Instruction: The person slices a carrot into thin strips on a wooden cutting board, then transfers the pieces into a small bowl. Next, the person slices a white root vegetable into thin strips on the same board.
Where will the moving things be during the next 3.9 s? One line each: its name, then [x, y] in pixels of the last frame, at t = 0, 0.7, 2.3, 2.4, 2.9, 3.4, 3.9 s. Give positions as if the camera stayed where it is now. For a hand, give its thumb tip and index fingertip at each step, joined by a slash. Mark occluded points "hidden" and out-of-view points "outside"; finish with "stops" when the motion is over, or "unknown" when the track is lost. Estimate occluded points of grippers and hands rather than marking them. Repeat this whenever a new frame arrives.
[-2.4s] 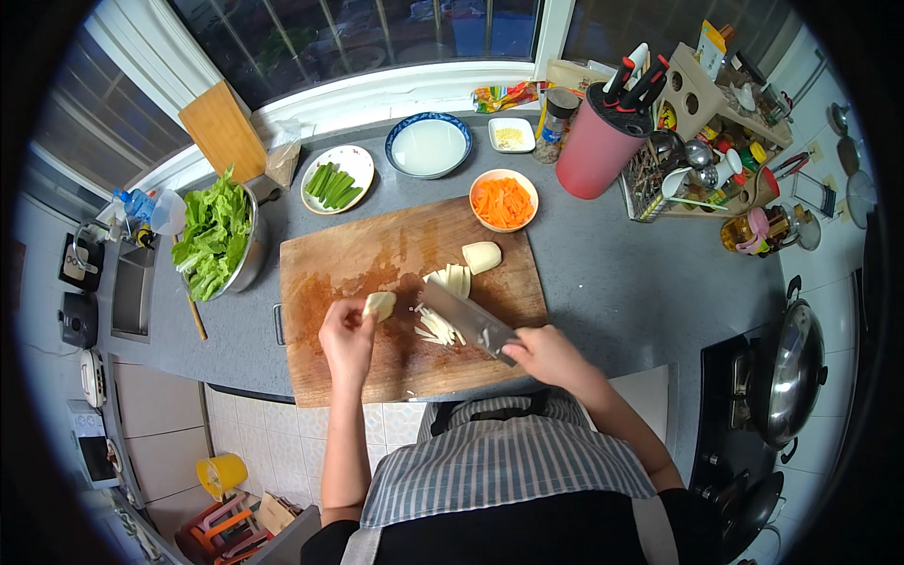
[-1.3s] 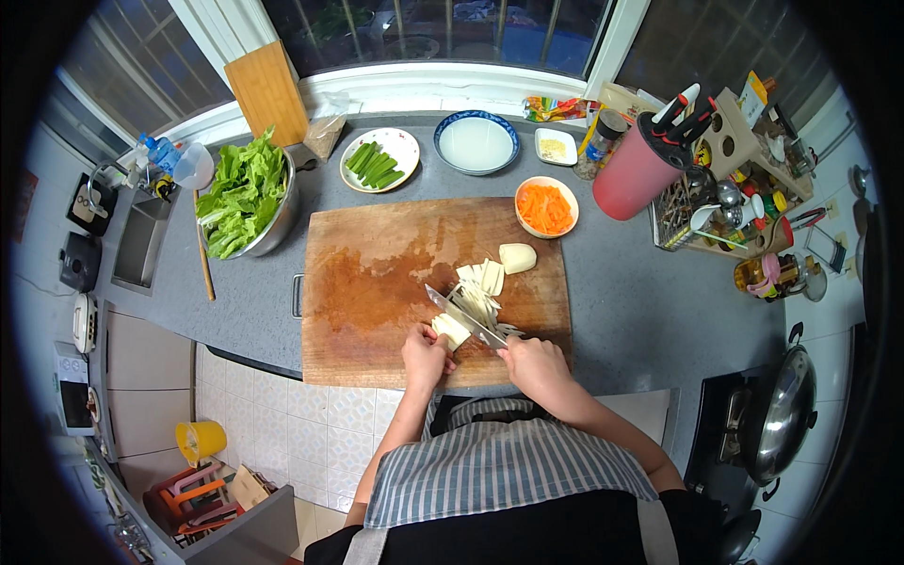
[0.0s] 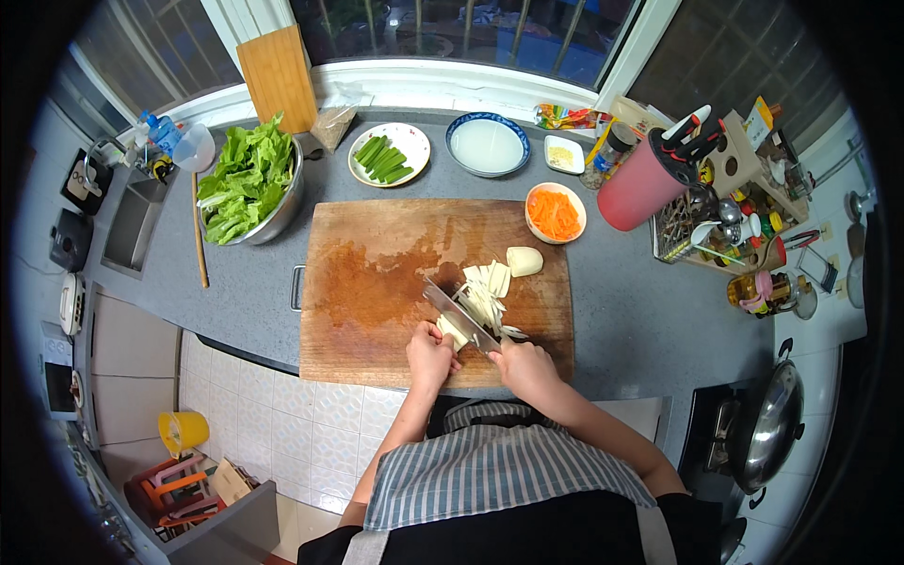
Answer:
steel cleaver: [460, 316] [446, 312] [446, 310] [448, 315] [451, 315] [446, 297] [442, 316]
right hand: [491, 352]/[505, 356] [474, 346]/[489, 352] [477, 348]/[491, 352] [478, 353]/[494, 357] [478, 351]/[494, 354] [469, 340]/[484, 344] [472, 353]/[489, 357]

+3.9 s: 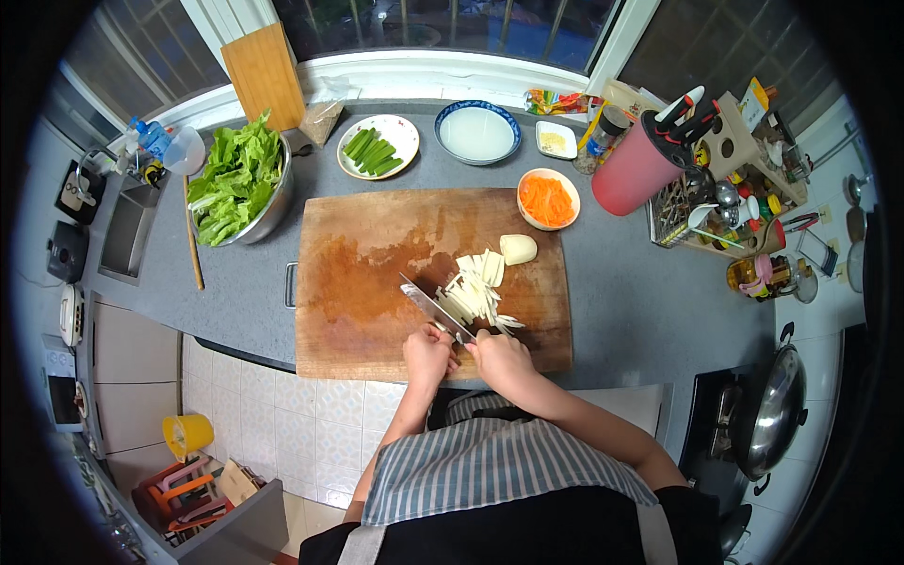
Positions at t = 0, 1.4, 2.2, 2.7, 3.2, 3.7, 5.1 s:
steel cleaver: [436, 311] [537, 271] [493, 294] [482, 304] [462, 313] [480, 303] [467, 298]
stack of white root vegetable slices: [484, 267] [491, 258] [463, 303] [459, 317] [445, 322] [462, 314] [460, 309]
pile of white vegetable strips: [470, 297] [470, 297] [501, 279] [494, 276] stops
left hand: [443, 335]/[444, 344] [485, 259]/[474, 255] [446, 322]/[452, 309] [451, 327]/[436, 311] [435, 314]/[417, 301] [458, 317]/[444, 305] [464, 314]/[460, 319]
right hand: [467, 347]/[485, 350] [544, 315]/[548, 320] [519, 329]/[529, 333] [511, 341]/[523, 344] [496, 349]/[506, 353] [508, 340]/[519, 343] [499, 335]/[512, 337]

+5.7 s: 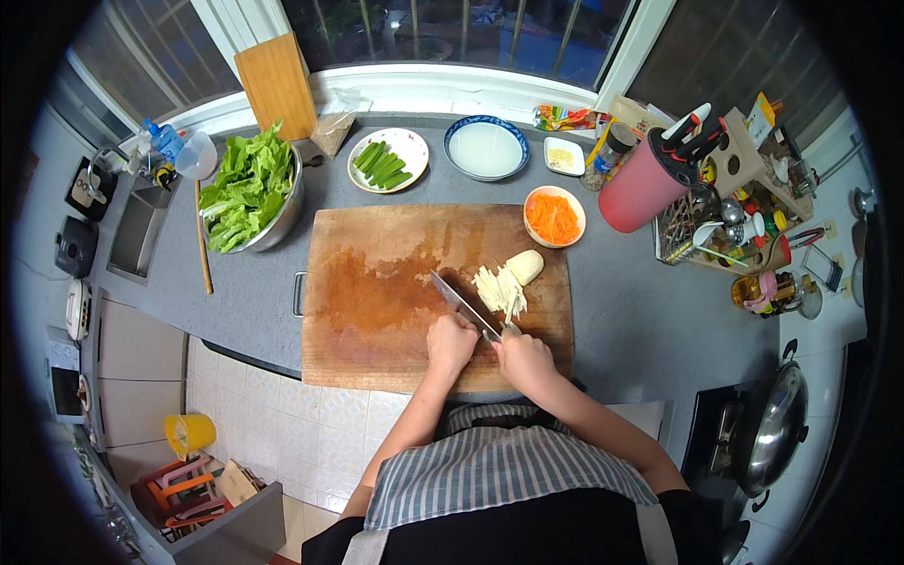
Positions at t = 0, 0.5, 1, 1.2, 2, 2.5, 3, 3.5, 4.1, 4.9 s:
steel cleaver: [465, 307] [458, 308] [466, 310] [459, 307] [455, 304] [453, 298] [452, 296] [456, 317] [461, 316] [454, 324]
stack of white root vegetable slices: [465, 321] [463, 325] [464, 330] [462, 329] [462, 327] [463, 327] [462, 330] [452, 332] stops
left hand: [466, 330]/[464, 334] [464, 329]/[461, 336] [457, 332]/[452, 338] [459, 331]/[454, 337] [462, 333]/[455, 343] [459, 332]/[454, 340] [455, 329]/[454, 338] [460, 338]/[454, 343] [446, 346]/[444, 357] [449, 342]/[442, 360]
right hand: [494, 347]/[508, 349] [490, 343]/[503, 348] [495, 349]/[508, 351] [488, 342]/[502, 345] [487, 345]/[500, 349] [483, 344]/[496, 347] [479, 337]/[492, 341] [485, 354]/[498, 355] [493, 351]/[506, 353] [485, 357]/[498, 360]

